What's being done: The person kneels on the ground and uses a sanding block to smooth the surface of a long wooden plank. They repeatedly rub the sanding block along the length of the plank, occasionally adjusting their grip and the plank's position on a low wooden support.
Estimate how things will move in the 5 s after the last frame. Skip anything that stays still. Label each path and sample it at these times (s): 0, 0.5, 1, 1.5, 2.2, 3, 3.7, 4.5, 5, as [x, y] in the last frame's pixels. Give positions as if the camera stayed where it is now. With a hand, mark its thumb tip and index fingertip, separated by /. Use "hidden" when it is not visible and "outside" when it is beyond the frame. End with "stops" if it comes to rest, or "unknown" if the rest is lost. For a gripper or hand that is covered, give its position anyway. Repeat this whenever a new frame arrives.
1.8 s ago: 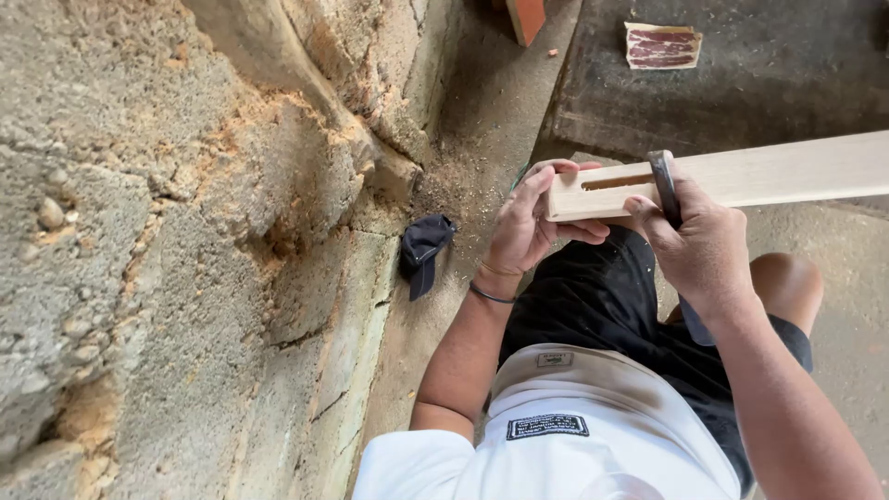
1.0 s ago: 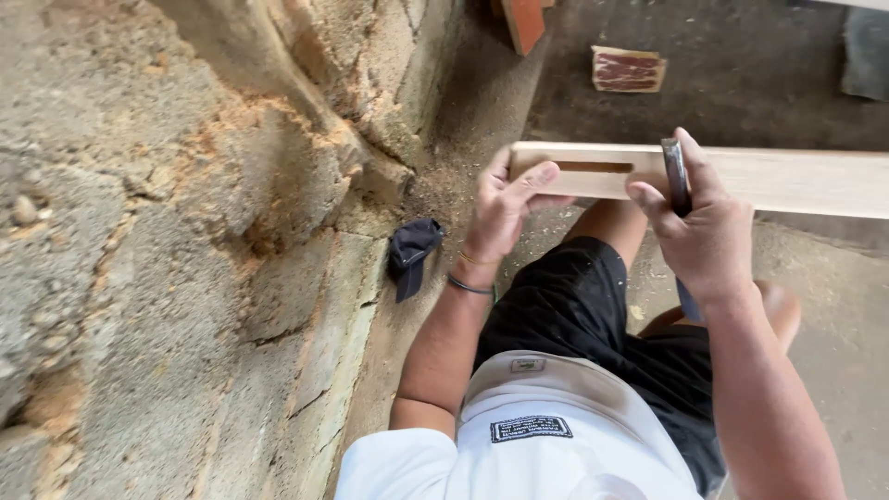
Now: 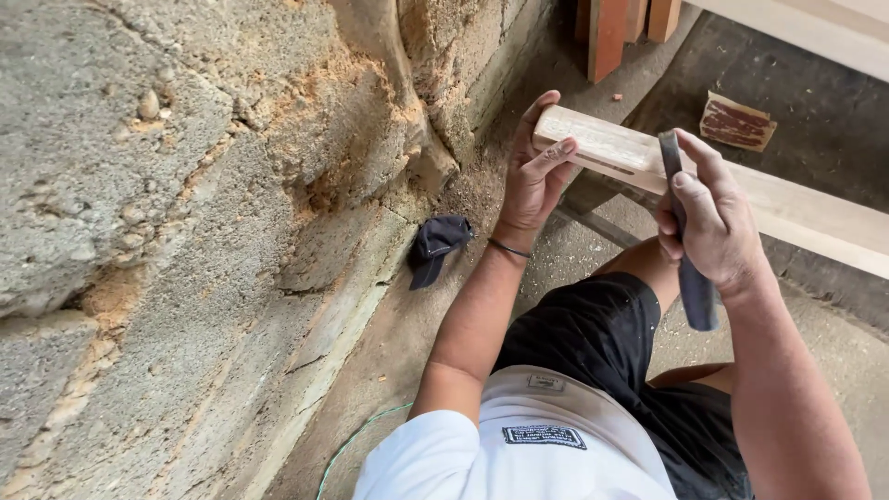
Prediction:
long pale wooden plank with mortise slots: [778, 211] [843, 223] [700, 190] [694, 183] [675, 187] [696, 193] [846, 222] [753, 202] [805, 224]
chisel with dark blue handle: [685, 229] [648, 182] [683, 157] [799, 143] [775, 141] [696, 175] [777, 156] [694, 77] outside
left hand: [573, 144]/[554, 97] [567, 147]/[561, 106] [566, 147]/[561, 104] [563, 146]/[561, 103] [563, 129]/[573, 119] [566, 132]/[570, 110] [564, 135]/[568, 112] [544, 125]/[565, 112] [537, 124]/[546, 124]
right hand: [683, 178]/[673, 132] [587, 143]/[555, 126] [589, 136]/[557, 136] [586, 140]/[556, 130] [573, 133]/[566, 143] [592, 141]/[565, 129] [582, 130]/[558, 145] [727, 113]/[702, 78] [841, 108]/[812, 69]

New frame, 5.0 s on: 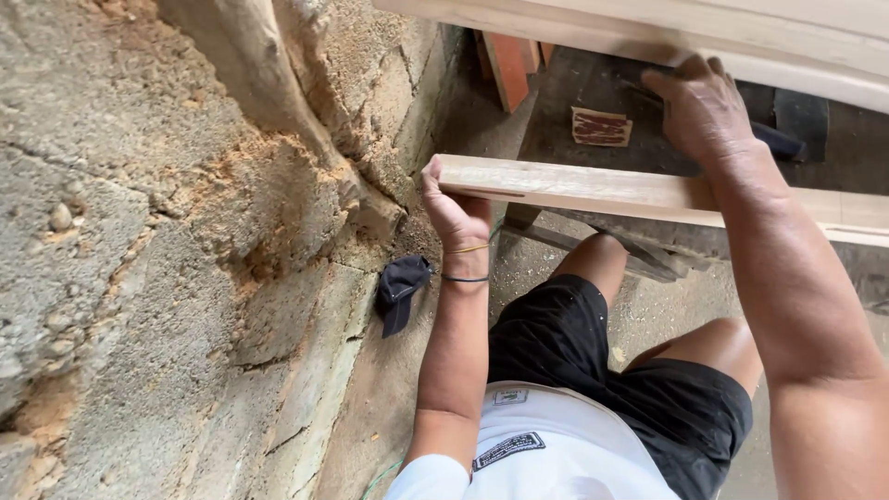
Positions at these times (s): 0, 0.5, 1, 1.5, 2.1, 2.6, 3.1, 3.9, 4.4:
long pale wooden plank with mortise slots: [667, 197] [775, 208] [878, 216] outside outside [887, 216] [863, 215] [866, 214] [802, 203]
chisel with dark blue handle: [757, 133] [708, 126] stops
worn reddish sandpaper piece: [600, 128] [602, 127] [526, 154] [546, 135] [465, 156] [460, 154] [449, 128] [472, 137] [447, 127]
left hand: [433, 161]/[443, 159] [433, 158]/[446, 146] [469, 162]/[465, 124] [510, 125]/[507, 121] [458, 152]/[448, 147] [458, 152]/[436, 128] [448, 129]/[435, 155] [469, 147]/[446, 137] [449, 127]/[443, 122]
right hand: [671, 100]/[641, 75] [603, 147]/[605, 118] [509, 144]/[506, 135] [531, 105]/[524, 133] [534, 205]/[556, 166] [531, 206]/[561, 170] [525, 197]/[555, 167] stops

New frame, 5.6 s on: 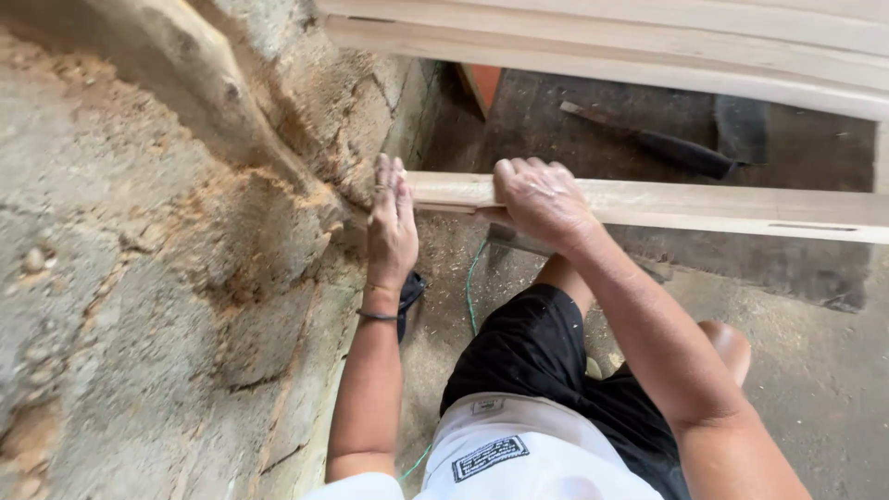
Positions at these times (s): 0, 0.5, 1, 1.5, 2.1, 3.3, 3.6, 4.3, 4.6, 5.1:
long pale wooden plank with mortise slots: [688, 207] [628, 207] [623, 210] [613, 210] [619, 208] stops
worn reddish sandpaper piece: [393, 181] [391, 156] [389, 180] [373, 174] [395, 178] [414, 151] [419, 150] [386, 180] [394, 138] hidden
left hand: [400, 182]/[388, 146] [407, 165]/[406, 155] [400, 185]/[376, 161] [385, 185]/[375, 162] [403, 185]/[384, 158] [414, 161]/[420, 156] [421, 159]/[420, 154] [366, 171]/[389, 161] [391, 147]/[405, 139] [406, 203]/[398, 172]

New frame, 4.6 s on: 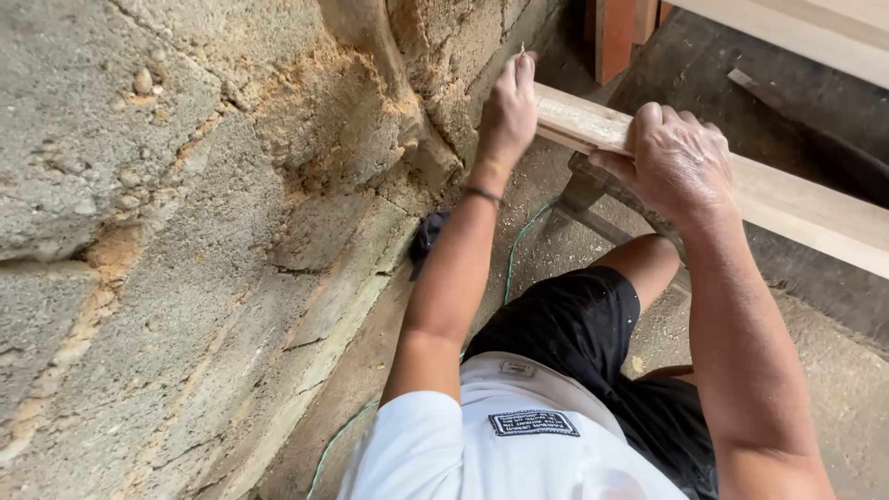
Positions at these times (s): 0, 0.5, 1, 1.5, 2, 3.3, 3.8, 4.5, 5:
long pale wooden plank with mortise slots: [764, 196] [770, 200] [764, 196] [778, 193] [787, 183] [782, 188] [769, 181] stops
worn reddish sandpaper piece: [524, 54] hidden hidden hidden [528, 76] hidden hidden hidden hidden
left hand: [519, 63]/[533, 60] [518, 132]/[526, 93] [500, 128]/[487, 83] [487, 151]/[491, 122] [537, 83]/[520, 43] [529, 111]/[522, 73] [540, 74]/[545, 40] [542, 78]/[535, 35] [551, 85]/[550, 45]
right hand: [589, 155]/[645, 144] [593, 156]/[647, 145] [592, 157]/[649, 142] [600, 151]/[653, 139] [611, 119]/[639, 91] [589, 165]/[626, 122] [583, 150]/[625, 125] [590, 145]/[632, 123] [589, 146]/[630, 125]

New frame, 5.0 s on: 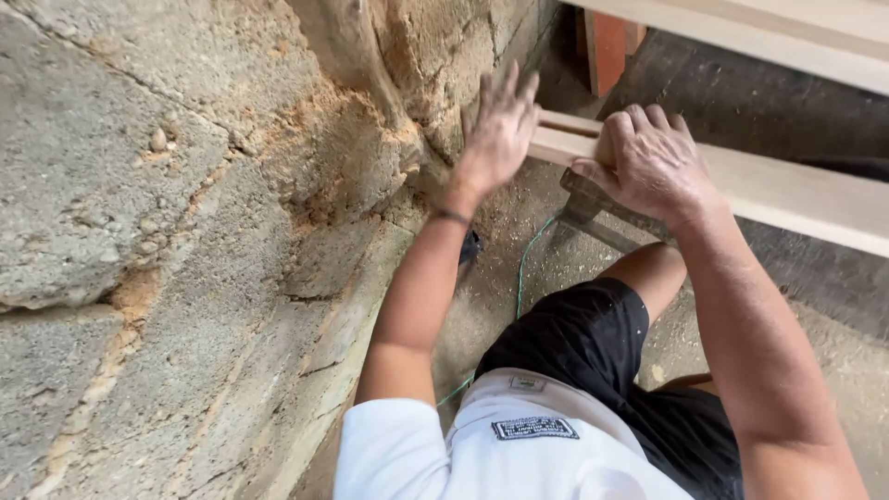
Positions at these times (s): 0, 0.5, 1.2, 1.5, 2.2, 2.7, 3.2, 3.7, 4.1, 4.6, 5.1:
long pale wooden plank with mortise slots: [750, 186] [770, 189] [760, 187] [763, 188] [781, 194] [780, 196] [778, 193] [775, 194] [783, 194] [784, 194] [772, 192]
worn reddish sandpaper piece: hidden [509, 95] [529, 88] [520, 97] [518, 92] [500, 111] [483, 129] [466, 147] [500, 120] [536, 92] [528, 88]
left hand: [536, 109]/[533, 71] [521, 105]/[505, 72] [530, 108]/[520, 73] [518, 112]/[515, 82] [517, 144]/[516, 113] [522, 109]/[523, 77] [515, 130]/[508, 98] [471, 168]/[467, 138] [532, 120]/[529, 85] [533, 114]/[530, 81] [531, 120]/[523, 86]

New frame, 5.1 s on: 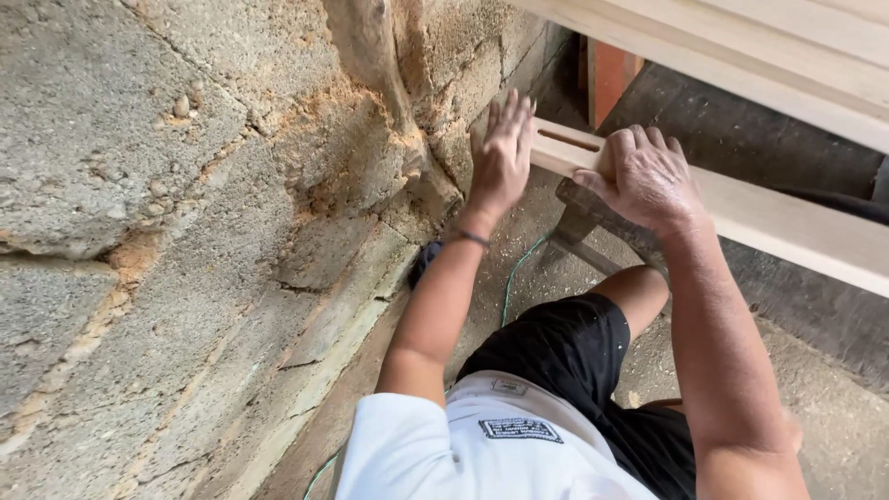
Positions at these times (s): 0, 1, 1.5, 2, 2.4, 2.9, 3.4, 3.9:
long pale wooden plank with mortise slots: [743, 212] [822, 231] [751, 235] [699, 189] [641, 162] [763, 215] [772, 216] [801, 227]
worn reddish sandpaper piece: [530, 101] [517, 94] [505, 89] [527, 83] hidden hidden hidden [580, 157]
left hand: [530, 130]/[526, 99] [522, 98]/[529, 91] [516, 88]/[512, 118] [519, 92]/[537, 85] [482, 86]/[485, 61] [524, 77]/[527, 67] [520, 100]/[525, 77] [571, 148]/[573, 117]

